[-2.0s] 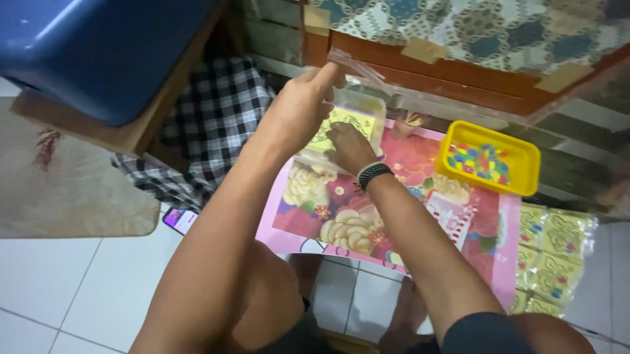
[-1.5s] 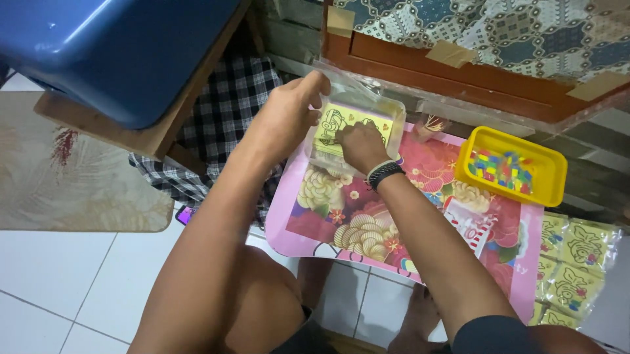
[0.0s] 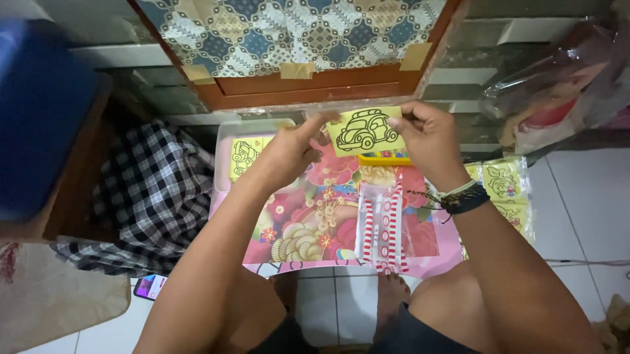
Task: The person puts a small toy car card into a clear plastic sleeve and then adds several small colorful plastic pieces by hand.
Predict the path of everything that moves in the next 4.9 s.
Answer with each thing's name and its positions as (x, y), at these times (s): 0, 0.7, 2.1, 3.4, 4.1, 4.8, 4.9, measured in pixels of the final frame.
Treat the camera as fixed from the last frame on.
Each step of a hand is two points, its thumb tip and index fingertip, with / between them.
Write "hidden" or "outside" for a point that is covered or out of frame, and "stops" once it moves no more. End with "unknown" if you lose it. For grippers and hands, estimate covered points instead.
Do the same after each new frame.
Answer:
yellow car picture card: (365, 131) (332, 154) (322, 116) (293, 92) (323, 109) (327, 123) (325, 122)
clear plastic sleeve: (323, 138) (330, 157) (346, 110) (312, 102) (345, 107) (349, 120) (350, 119)
small bunch of colorful plastic pieces: hidden hidden hidden hidden (391, 100) (354, 124) (348, 125)
left hand: (316, 154)/(332, 119) (331, 165)/(337, 128) (315, 124)/(308, 105) (277, 112)/(271, 98) (308, 116)/(306, 99) (321, 124)/(320, 108) (327, 127)/(322, 109)
right hand: (393, 123)/(394, 115) (353, 143)/(355, 132) (371, 122)/(374, 123) (417, 125)/(417, 120) (401, 106)/(400, 95) (364, 126)/(374, 120) (359, 127)/(369, 119)

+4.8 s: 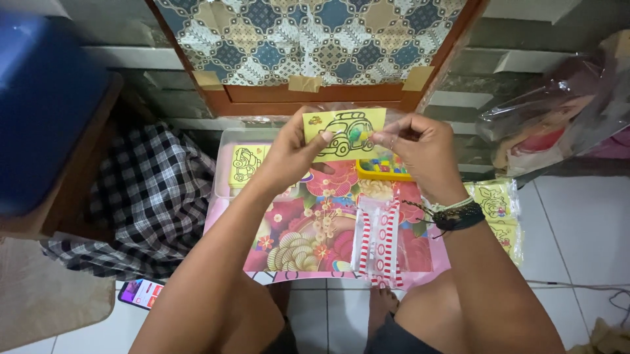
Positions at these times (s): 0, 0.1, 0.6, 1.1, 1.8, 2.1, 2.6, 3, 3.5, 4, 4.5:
yellow car picture card: (345, 135) (345, 133) (335, 125) (330, 123) (250, 108) (241, 106) (237, 106) (242, 105) (258, 109) (320, 118) (357, 137)
clear plastic sleeve: (356, 132) (357, 130) (346, 122) (341, 121) (269, 104) (260, 102) (255, 101) (260, 100) (278, 105) (339, 116) (372, 136)
small bunch of colorful plastic pieces: (361, 136) (355, 136) (340, 131) (329, 132) (254, 123) (247, 121) (242, 120) (247, 120) (262, 124) (319, 134) (353, 149)
thin wooden stick: hidden hidden hidden hidden hidden hidden hidden (317, 132) (369, 98) (384, 125) (376, 141)
left hand: (330, 134)/(329, 118) (335, 137)/(331, 119) (332, 130)/(319, 117) (322, 124)/(313, 112) (244, 116)/(233, 101) (238, 116)/(227, 99) (233, 114)/(223, 97) (239, 114)/(227, 98) (254, 116)/(243, 100) (316, 123)/(307, 104) (350, 140)/(343, 122)
right hand: (371, 138)/(381, 133) (366, 139)/(376, 132) (395, 109)/(382, 98) (354, 141)/(348, 134) (332, 153)/(325, 141) (325, 147)/(327, 148) (321, 142)/(330, 135) (316, 133)/(306, 99) (385, 106)/(382, 102) (406, 132)/(403, 129) (390, 147)/(391, 142)

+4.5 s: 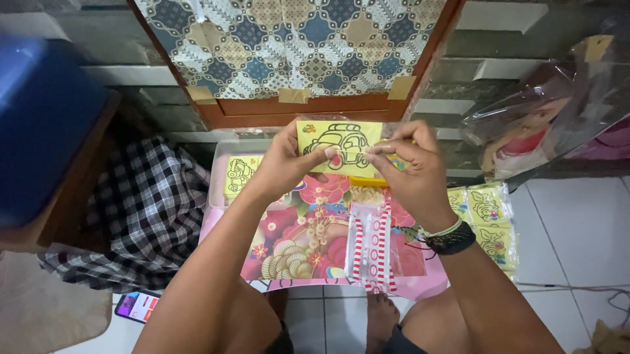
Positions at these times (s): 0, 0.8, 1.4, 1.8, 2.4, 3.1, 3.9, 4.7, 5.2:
yellow car picture card: (339, 148) (326, 132) (315, 122) (326, 139) (331, 132) (328, 169) (339, 168) (329, 161) (326, 164)
clear plastic sleeve: (352, 147) (342, 130) (334, 120) (342, 136) (347, 122) (334, 155) (345, 150) (331, 143) (326, 153)
small bunch of colorful plastic pieces: (336, 159) (324, 146) (316, 138) (324, 152) (326, 152) (331, 182) (342, 185) (335, 177) (331, 175)
left hand: (333, 150)/(326, 134) (324, 136)/(314, 125) (315, 125)/(302, 115) (323, 140)/(313, 131) (317, 141)/(312, 130) (327, 153)/(327, 147) (324, 152)/(331, 129) (314, 149)/(319, 129) (314, 155)/(319, 138)
right hand: (370, 156)/(370, 152) (386, 131)/(375, 129) (398, 121)/(380, 131) (402, 114)/(392, 116) (378, 134)/(377, 135) (354, 155)/(372, 120) (366, 137)/(364, 142) (355, 144)/(367, 113) (347, 154)/(349, 138)

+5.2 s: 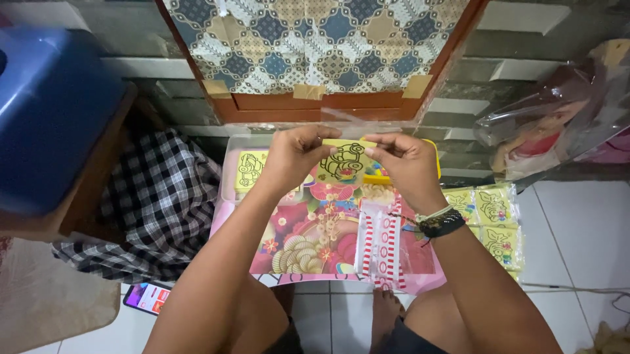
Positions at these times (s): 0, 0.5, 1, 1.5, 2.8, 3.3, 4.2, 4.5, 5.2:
yellow car picture card: (344, 161) (339, 169) (350, 170) (398, 168) (489, 283) (501, 275) (518, 276) hidden hidden
clear plastic sleeve: (344, 150) (339, 166) (351, 169) (398, 167) (489, 283) (502, 276) (518, 276) hidden hidden
small bunch of colorful plastic pieces: (348, 172) (352, 180) (355, 187) (389, 185) (487, 298) (502, 281) hidden hidden hidden
left hand: (332, 152)/(338, 135) (326, 161)/(331, 153) (328, 157)/(329, 147) (364, 158)/(359, 149) unknown
right hand: (365, 152)/(367, 136) (361, 163)/(364, 159) (371, 160)/(375, 153) (405, 159)/(411, 158) (496, 283)/(494, 279) (471, 264)/(470, 262) (493, 196)/(491, 194) (409, 191)/(404, 192) (399, 194)/(396, 191)

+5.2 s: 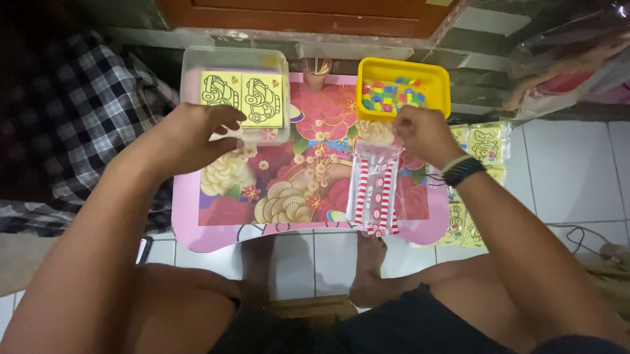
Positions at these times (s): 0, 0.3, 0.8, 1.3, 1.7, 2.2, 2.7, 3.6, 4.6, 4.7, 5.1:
clear plastic sleeve: (379, 177) (372, 135) (342, 122) (293, 119) (266, 94) (277, 97) (279, 66) (265, 77) (190, 48) (186, 47) (196, 51)
yellow car picture card: (263, 99) (263, 99) (263, 99) (263, 99) (263, 99) (263, 99) (263, 99) (263, 99) (263, 99) (251, 89) (263, 75)
left hand: (234, 143)/(239, 122) (331, 159)/(330, 84) (323, 138)/(336, 131) (289, 129)/(297, 123) (250, 108)/(246, 99) (266, 125)/(255, 65) (258, 97)/(251, 59) (257, 106)/(242, 40) (184, 111)/(174, 81) (180, 109)/(170, 79) (183, 106)/(168, 77)
right hand: (400, 130)/(396, 127) (394, 115)/(389, 104) (366, 97)/(368, 73) (313, 93)/(308, 82) (282, 91)/(274, 73) (326, 38)/(282, 71) (296, 83)/(294, 60) (286, 93)/(284, 81) (266, 123)/(259, 103) (266, 117)/(262, 106) (275, 74)/(281, 79)

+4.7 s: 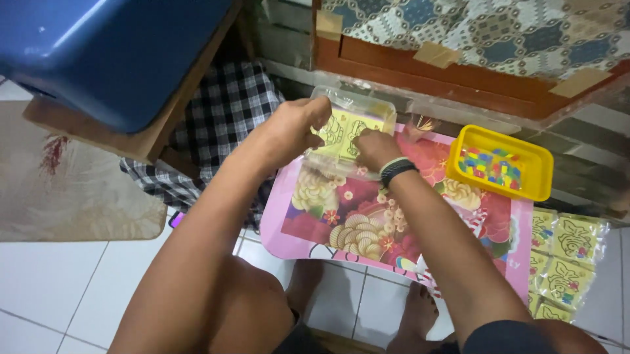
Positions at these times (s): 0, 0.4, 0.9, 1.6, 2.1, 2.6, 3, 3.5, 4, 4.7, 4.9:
clear plastic sleeve: (343, 100) (350, 105) (393, 132) (432, 166) (419, 166) (419, 166) (419, 163) (429, 184) (433, 177) (463, 151) (462, 135)
yellow car picture card: (361, 137) (395, 134) (556, 147) (579, 195) (560, 202) (564, 195) (572, 197) (576, 236) (582, 233) (567, 202) (564, 175)
left hand: (320, 144)/(323, 121) (324, 143)/(325, 120) (372, 167)/(381, 142) (410, 180)/(444, 140) (408, 183)/(438, 142) (412, 174)/(438, 137) (414, 171)/(433, 134) (421, 181)/(431, 157) (422, 183)/(433, 152) (415, 170)/(411, 137) (419, 143)/(409, 118)
right hand: (361, 161)/(359, 151) (393, 131)/(395, 136) (543, 146)/(572, 120) (511, 161)/(522, 157) (498, 167)/(504, 162) (508, 163)/(514, 156) (505, 159)/(511, 154) (470, 177)/(475, 172) (474, 165)/(478, 160) (494, 157)/(493, 155) (491, 155)/(495, 156)

